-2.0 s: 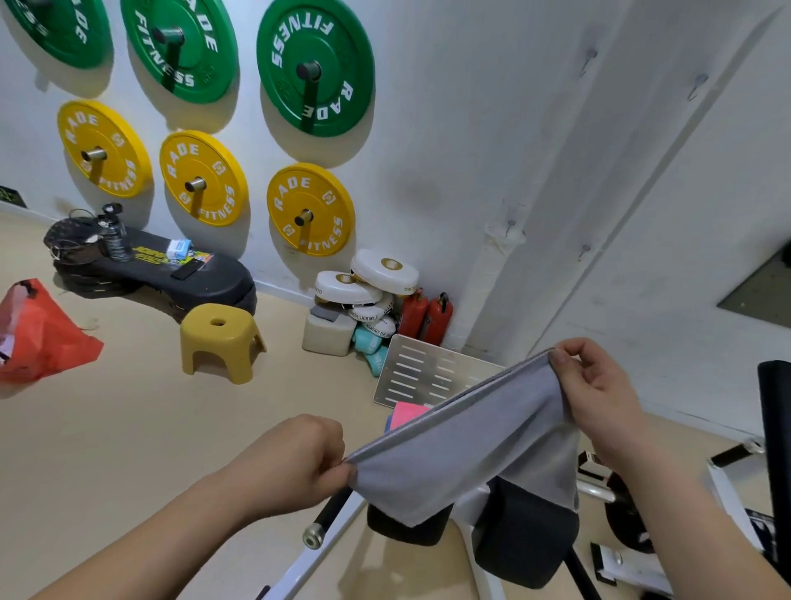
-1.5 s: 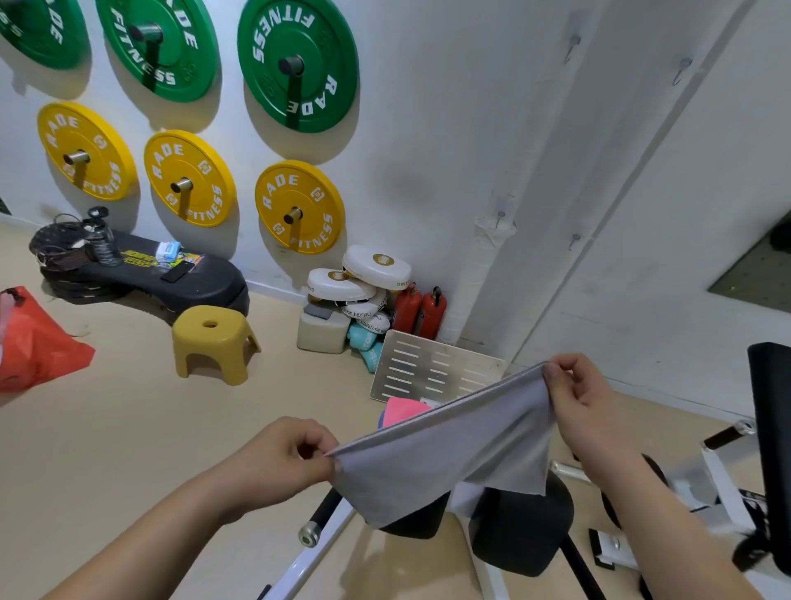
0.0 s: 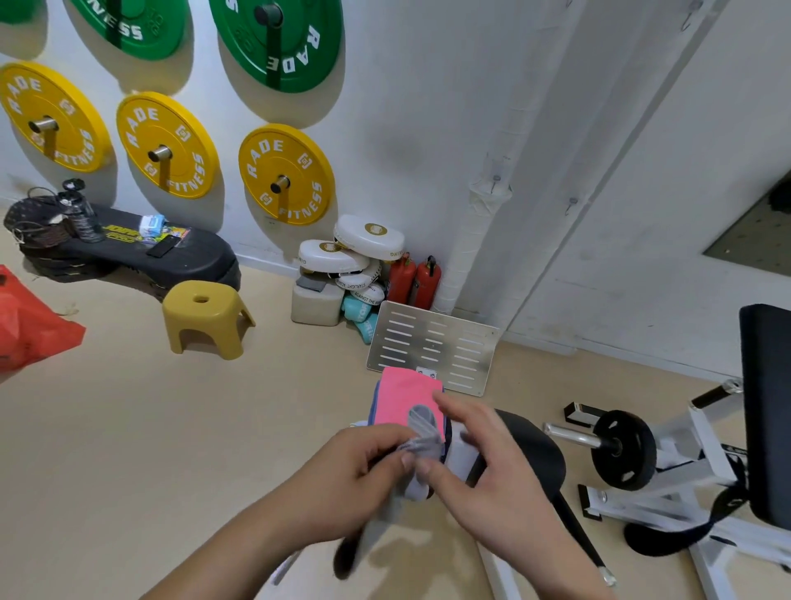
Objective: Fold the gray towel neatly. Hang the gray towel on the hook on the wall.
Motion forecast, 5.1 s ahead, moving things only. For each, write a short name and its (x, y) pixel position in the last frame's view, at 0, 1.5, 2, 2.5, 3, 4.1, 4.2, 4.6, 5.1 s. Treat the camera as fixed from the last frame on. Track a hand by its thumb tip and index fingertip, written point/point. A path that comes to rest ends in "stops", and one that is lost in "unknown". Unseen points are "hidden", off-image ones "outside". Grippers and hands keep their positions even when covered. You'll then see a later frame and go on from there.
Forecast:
gray towel: (420, 452) (320, 376) (223, 276) (356, 186) (435, 97) outside outside outside outside
left hand: (408, 445)/(423, 457) (306, 333)/(296, 345) (238, 253)/(249, 242) (339, 176)/(348, 181) (439, 86)/(444, 83) outside outside outside outside
right hand: (419, 462)/(421, 411) (347, 342)/(348, 357) (244, 251)/(242, 269) (390, 172)/(377, 176) (450, 99)/(455, 73) outside outside outside outside

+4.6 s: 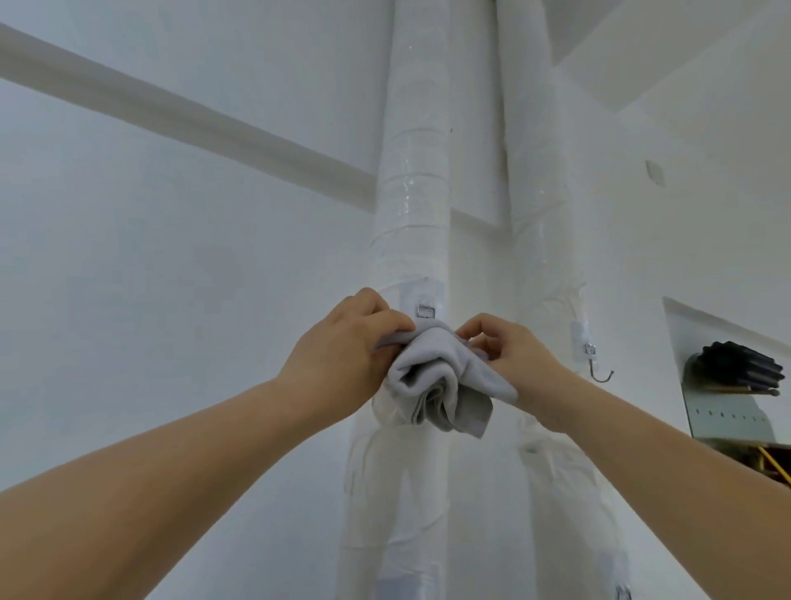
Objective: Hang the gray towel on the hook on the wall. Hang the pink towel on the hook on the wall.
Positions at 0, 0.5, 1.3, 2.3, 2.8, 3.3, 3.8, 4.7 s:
gray towel: (439, 377) (448, 372) (453, 367) hidden hidden hidden hidden hidden
left hand: (399, 340)/(416, 331) (437, 372)/(407, 364) (444, 324)/(425, 286) unknown
right hand: (455, 363)/(455, 352) (440, 377)/(437, 334) (450, 330)/(439, 322) unknown

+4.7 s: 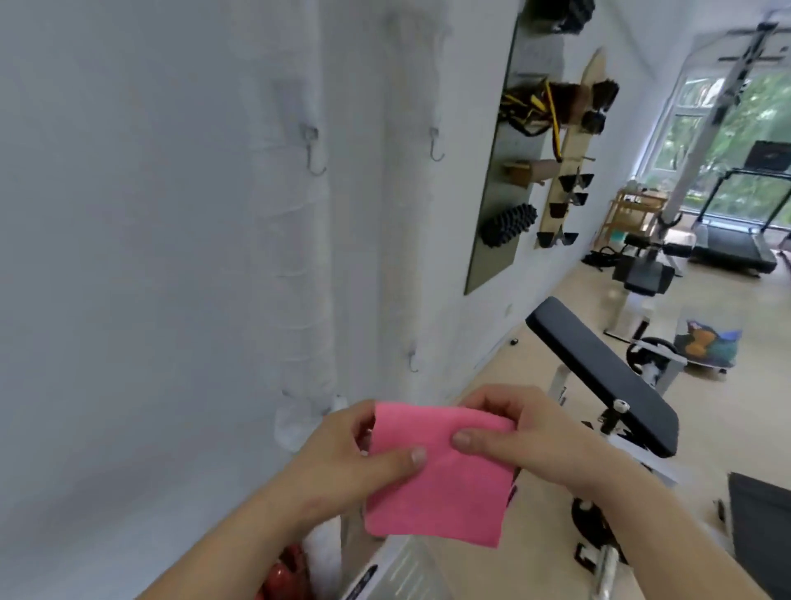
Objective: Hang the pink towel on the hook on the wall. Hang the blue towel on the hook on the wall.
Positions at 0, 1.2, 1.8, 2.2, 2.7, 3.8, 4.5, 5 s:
pink towel: (438, 474) (327, 192) (333, 193) (330, 195) (333, 194) (320, 181) stops
left hand: (424, 459)/(413, 427) (286, 167)/(301, 161) (324, 187)/(313, 173) (315, 188)/(311, 166) (321, 172)/(314, 152) (528, 517)/(538, 505) outside outside
right hand: (455, 437)/(457, 426) (359, 171)/(346, 165) (339, 193)/(326, 163) (337, 198)/(324, 170) (350, 194)/(320, 170) (557, 525)/(555, 514) outside outside

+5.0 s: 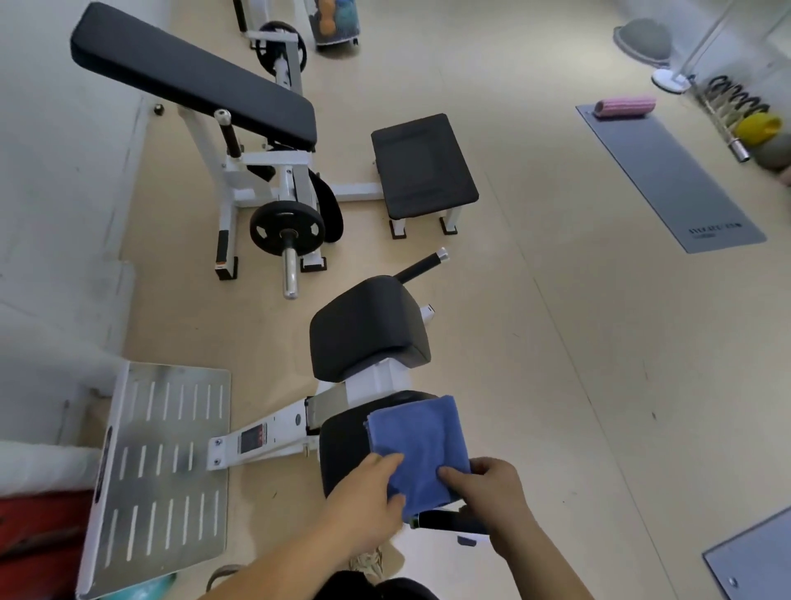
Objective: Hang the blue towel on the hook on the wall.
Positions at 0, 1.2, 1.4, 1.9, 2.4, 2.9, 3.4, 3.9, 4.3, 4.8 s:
blue towel: (418, 452) outside outside hidden hidden outside outside outside hidden hidden

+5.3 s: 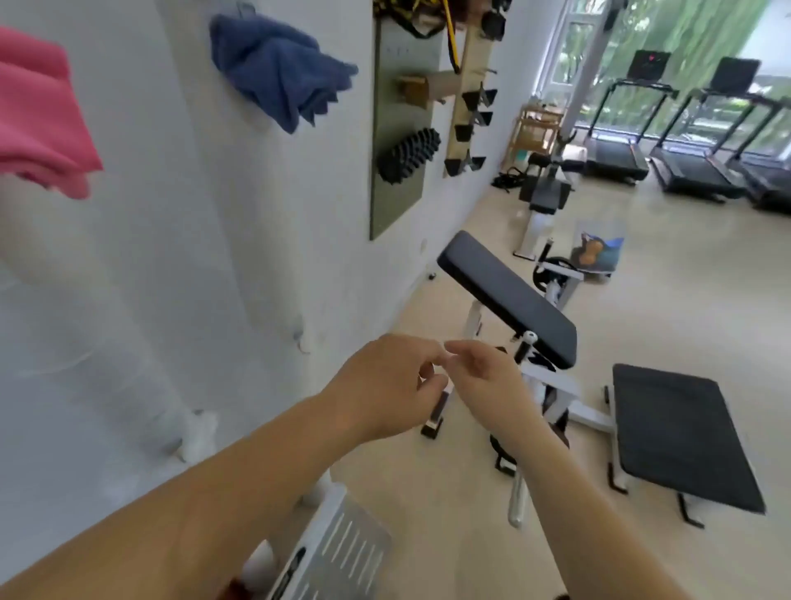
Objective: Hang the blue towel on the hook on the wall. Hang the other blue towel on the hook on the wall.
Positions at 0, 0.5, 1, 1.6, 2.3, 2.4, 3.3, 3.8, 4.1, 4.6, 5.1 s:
blue towel: hidden outside outside outside outside outside (185, 504) (192, 473) (205, 480) (213, 473) (221, 478)
left hand: (442, 373)/(451, 365) outside outside outside outside outside (108, 514)/(115, 495) (156, 497)/(156, 486) (187, 523)/(169, 493) (210, 492)/(166, 459) (191, 488)/(171, 460)
right hand: (450, 359)/(443, 347) outside outside outside outside outside (221, 444)/(201, 437) (219, 433)/(214, 431) (227, 448)/(216, 446) (203, 481)/(189, 449) (216, 480)/(206, 467)

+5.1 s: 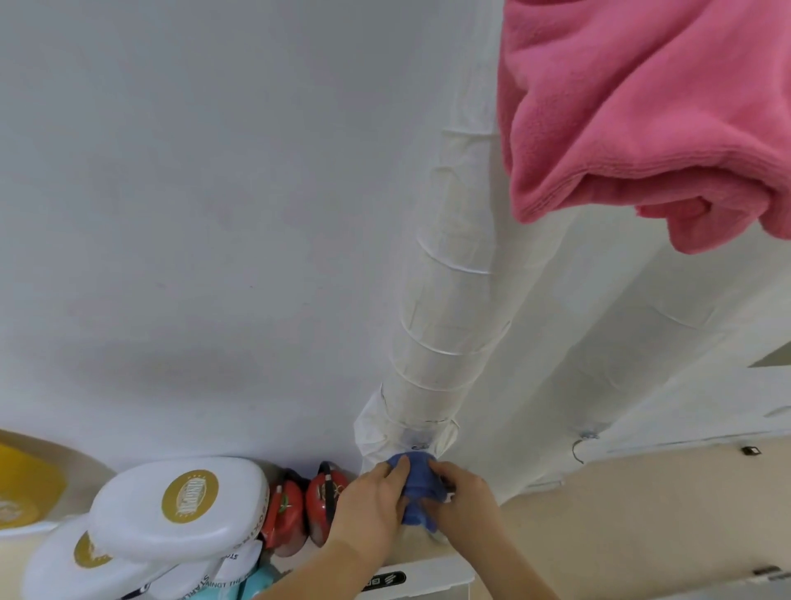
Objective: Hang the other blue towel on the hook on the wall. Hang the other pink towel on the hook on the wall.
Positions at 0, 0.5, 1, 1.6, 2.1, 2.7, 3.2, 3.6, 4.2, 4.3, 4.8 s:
blue towel: (420, 487) (421, 486) (421, 482) (406, 466) (406, 466) (406, 466) (406, 466) (406, 466) (406, 466) (406, 466) hidden
pink towel: hidden hidden hidden hidden hidden hidden hidden outside outside (653, 575) (600, 463)
left hand: (405, 489)/(408, 444) (404, 487)/(408, 453) (406, 474)/(413, 455) outside unknown
right hand: (425, 505)/(424, 477) (426, 494)/(423, 475) (434, 494)/(435, 462) outside unknown

